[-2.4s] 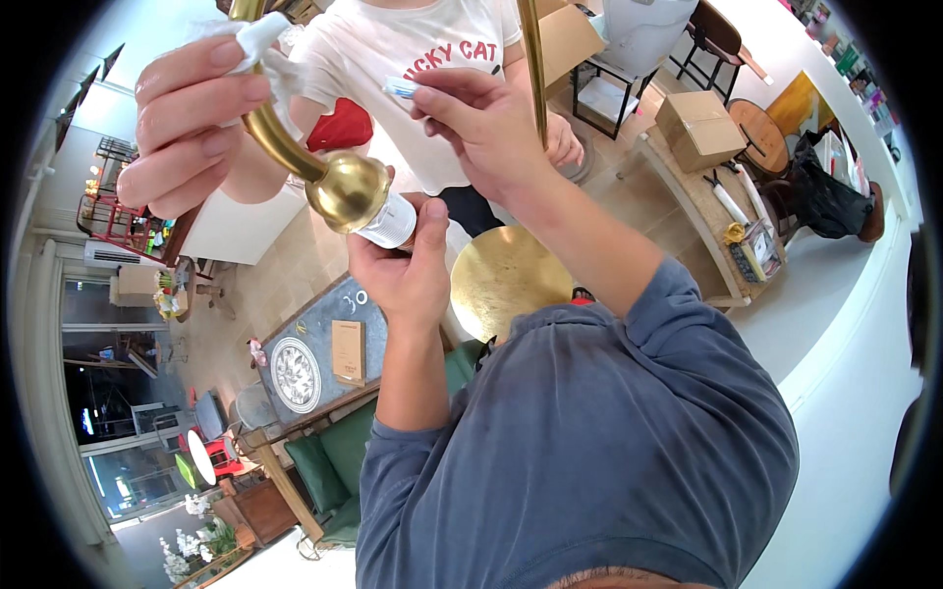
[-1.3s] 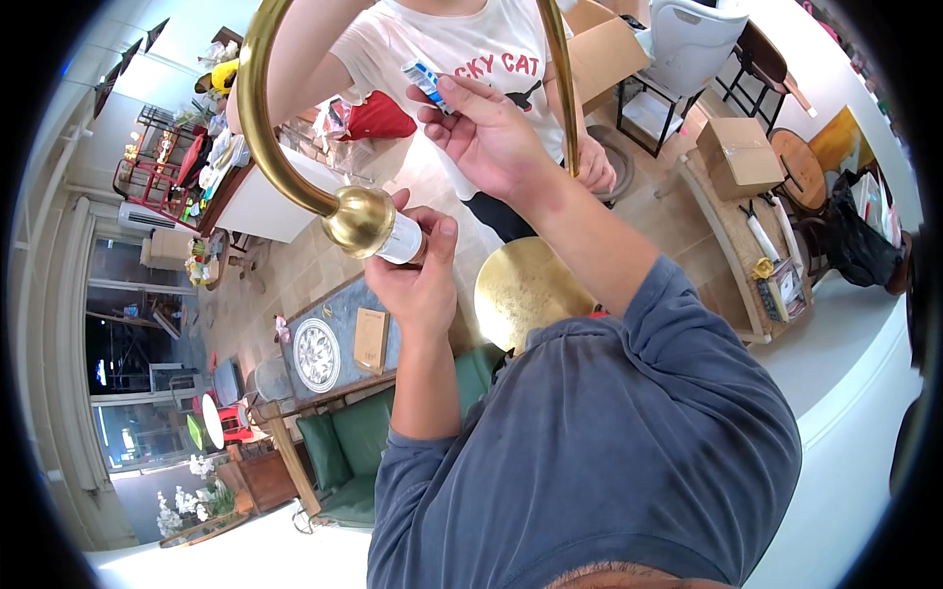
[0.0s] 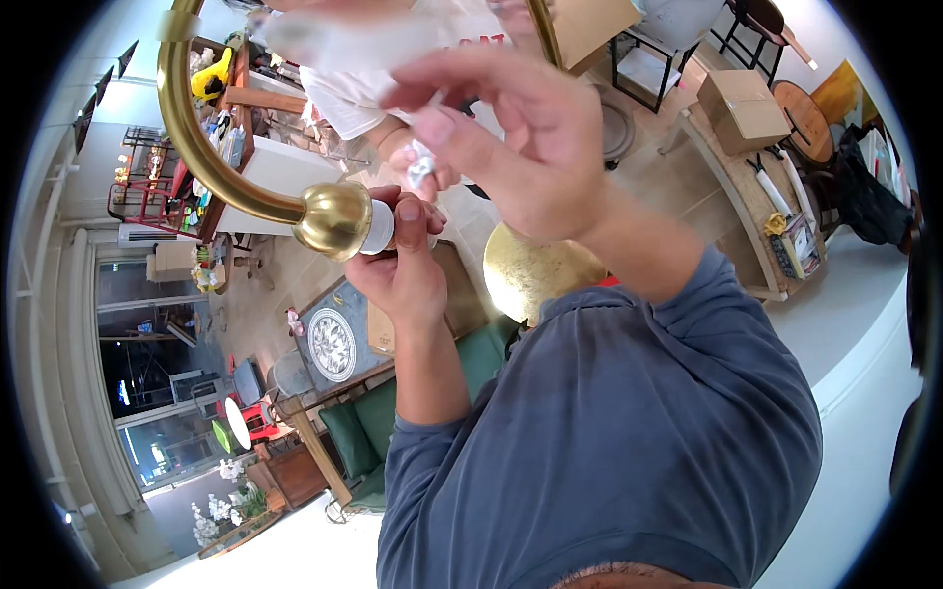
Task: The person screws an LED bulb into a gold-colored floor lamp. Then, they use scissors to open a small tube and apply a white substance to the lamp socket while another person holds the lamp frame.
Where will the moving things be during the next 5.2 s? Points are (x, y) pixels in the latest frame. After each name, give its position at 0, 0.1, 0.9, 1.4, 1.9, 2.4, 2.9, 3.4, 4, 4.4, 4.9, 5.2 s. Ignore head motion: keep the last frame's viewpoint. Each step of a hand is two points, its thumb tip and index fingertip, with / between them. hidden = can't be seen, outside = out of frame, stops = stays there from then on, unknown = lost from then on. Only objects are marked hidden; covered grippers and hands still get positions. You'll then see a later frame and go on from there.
LED corn bulb with white socket: (389, 228) (391, 231) (397, 233) (399, 233) (401, 232) (402, 230) (407, 221) (403, 219) (387, 223) (380, 232) (376, 253) (379, 234)
left hand: (408, 199)/(397, 190) (408, 204)/(390, 191) (414, 207)/(414, 198) (409, 204)/(413, 200) (410, 201)/(415, 199) (414, 195)/(411, 193) (456, 211)/(407, 180) (115, 159)/(248, 53) (95, 170)/(251, 76) (91, 202)/(243, 87) (77, 250)/(232, 107) (103, 199)/(260, 76)
right hand: (414, 139)/(393, 96) (318, 183)/(305, 136) (313, 237)/(293, 193) (317, 234)/(293, 189) (320, 232)/(299, 187) (321, 231)/(297, 186) (391, 257)/(364, 192) (380, 262)/(368, 198) (378, 268)/(355, 203) (376, 274)/(351, 214) (382, 293)/(352, 247) (386, 269)/(349, 235)

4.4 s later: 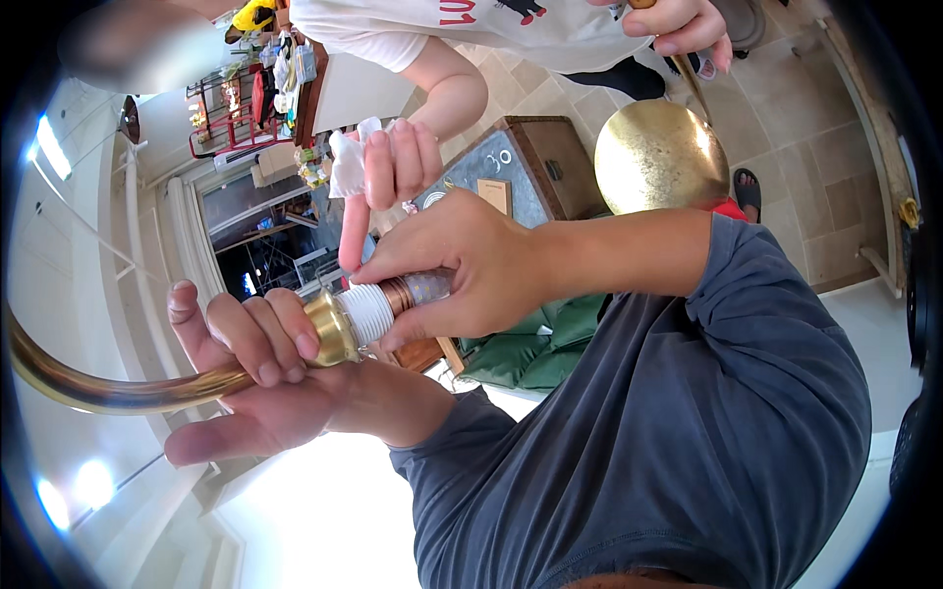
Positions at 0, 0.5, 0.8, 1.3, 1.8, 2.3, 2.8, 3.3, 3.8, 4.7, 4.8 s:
LED corn bulb with white socket: (399, 294) (401, 314) (401, 289) (406, 304) (405, 314) (406, 309) (404, 295) (400, 289) (402, 288) (401, 296) (401, 297)
left hand: (177, 469)/(182, 271) (193, 495)/(188, 305) (182, 466)/(182, 275) (184, 464)/(176, 289) (192, 472)/(187, 301) (197, 484)/(183, 309) (198, 483)/(186, 299) (199, 474)/(188, 291) (206, 482)/(191, 293) (198, 476)/(183, 301) (197, 473)/(178, 299)
right hand: (399, 345)/(363, 286) (407, 361)/(375, 310) (408, 341)/(374, 288) (413, 361)/(369, 283) (400, 346)/(370, 290) (401, 359)/(364, 297) (405, 354)/(362, 299) (403, 346)/(358, 287) (406, 352)/(361, 289) stops

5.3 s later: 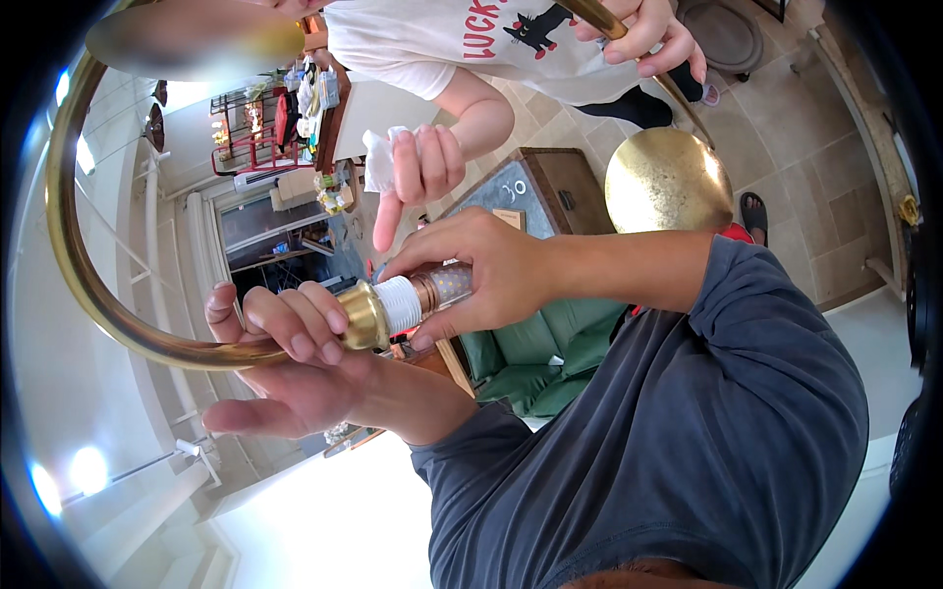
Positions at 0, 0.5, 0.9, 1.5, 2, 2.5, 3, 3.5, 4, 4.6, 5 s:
LED corn bulb with white socket: (423, 293) (425, 295) (420, 294) (420, 294) (417, 316) (413, 310) (413, 309) (412, 307) (408, 315) (417, 289) (433, 280)
left hand: (205, 435)/(214, 274) (211, 450)/(210, 288) (223, 443)/(217, 303) (229, 421)/(233, 301) (218, 454)/(221, 371) (211, 425)/(228, 363) (220, 429)/(238, 358) (230, 429)/(245, 350) (242, 413)/(247, 343) (289, 328)/(232, 310) (356, 256)/(272, 270)
right hand: (428, 344)/(390, 279) (432, 346)/(394, 280) (460, 336)/(413, 245) (511, 312)/(486, 232) (470, 325)/(450, 282) (461, 321)/(447, 276) (463, 308)/(446, 274) (463, 300)/(446, 269) (464, 309)/(446, 272) (417, 335)/(401, 265) (421, 306)/(401, 203)

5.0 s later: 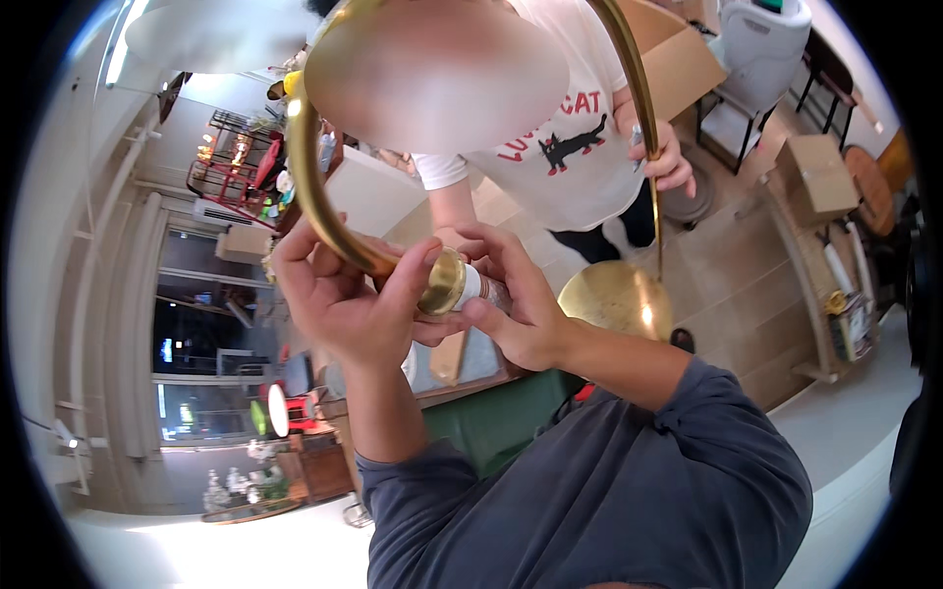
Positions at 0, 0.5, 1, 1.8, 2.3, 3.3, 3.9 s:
left hand: (427, 242)/(330, 221) (445, 226)/(351, 208) unknown
right hand: (461, 316)/(463, 224) (463, 302)/(445, 214) (461, 289)/(450, 216) (493, 295)/(480, 196) (675, 308)/(666, 287) (650, 85)/(636, 70) (572, 88)/(557, 78)

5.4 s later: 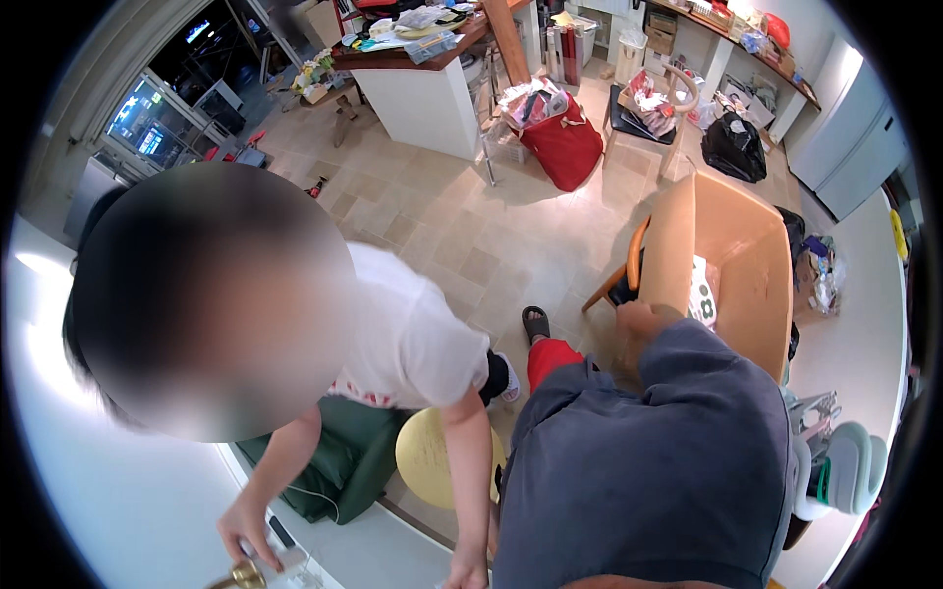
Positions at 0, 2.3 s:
left hand: (480, 453)/(485, 450) outside
right hand: (624, 327)/(627, 321) outside

